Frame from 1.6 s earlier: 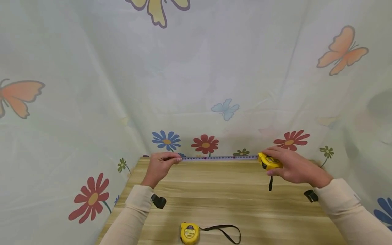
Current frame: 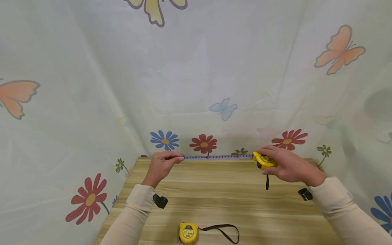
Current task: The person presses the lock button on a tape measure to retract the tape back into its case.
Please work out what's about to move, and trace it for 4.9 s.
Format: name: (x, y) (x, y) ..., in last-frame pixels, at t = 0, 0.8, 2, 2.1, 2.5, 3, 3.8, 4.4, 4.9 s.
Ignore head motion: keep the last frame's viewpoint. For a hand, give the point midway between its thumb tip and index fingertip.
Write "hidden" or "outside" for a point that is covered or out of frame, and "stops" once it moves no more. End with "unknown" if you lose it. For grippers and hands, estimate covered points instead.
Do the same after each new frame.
yellow tape measure with black strap: (265, 161) (264, 161) (260, 161) (260, 161) (259, 161) stops
left hand: (180, 157) (182, 157) (185, 157) (185, 157) (186, 157) (189, 157) (192, 158) stops
right hand: (253, 162) (251, 162) (249, 162) (248, 162) (247, 162) (246, 163) stops

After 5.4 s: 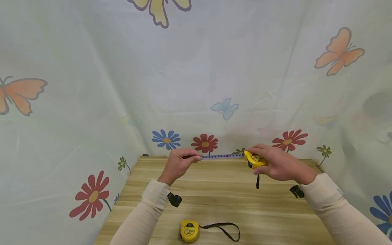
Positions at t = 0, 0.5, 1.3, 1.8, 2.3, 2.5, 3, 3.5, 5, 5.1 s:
left hand: (198, 156) (199, 156) (202, 156) (203, 157) (205, 157) (206, 157) (210, 158) (215, 159) (219, 160) (220, 160)

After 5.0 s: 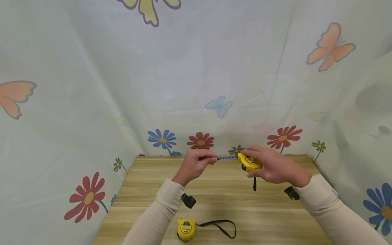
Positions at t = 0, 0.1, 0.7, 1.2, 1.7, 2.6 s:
yellow tape measure with black strap: (250, 163) (249, 163) (247, 163) (245, 165) (245, 166) (246, 200)
left hand: (213, 158) (213, 158) (215, 158) (222, 158) (237, 163) (240, 195)
right hand: (238, 164) (237, 164) (235, 164) (232, 167) (233, 167) (240, 198)

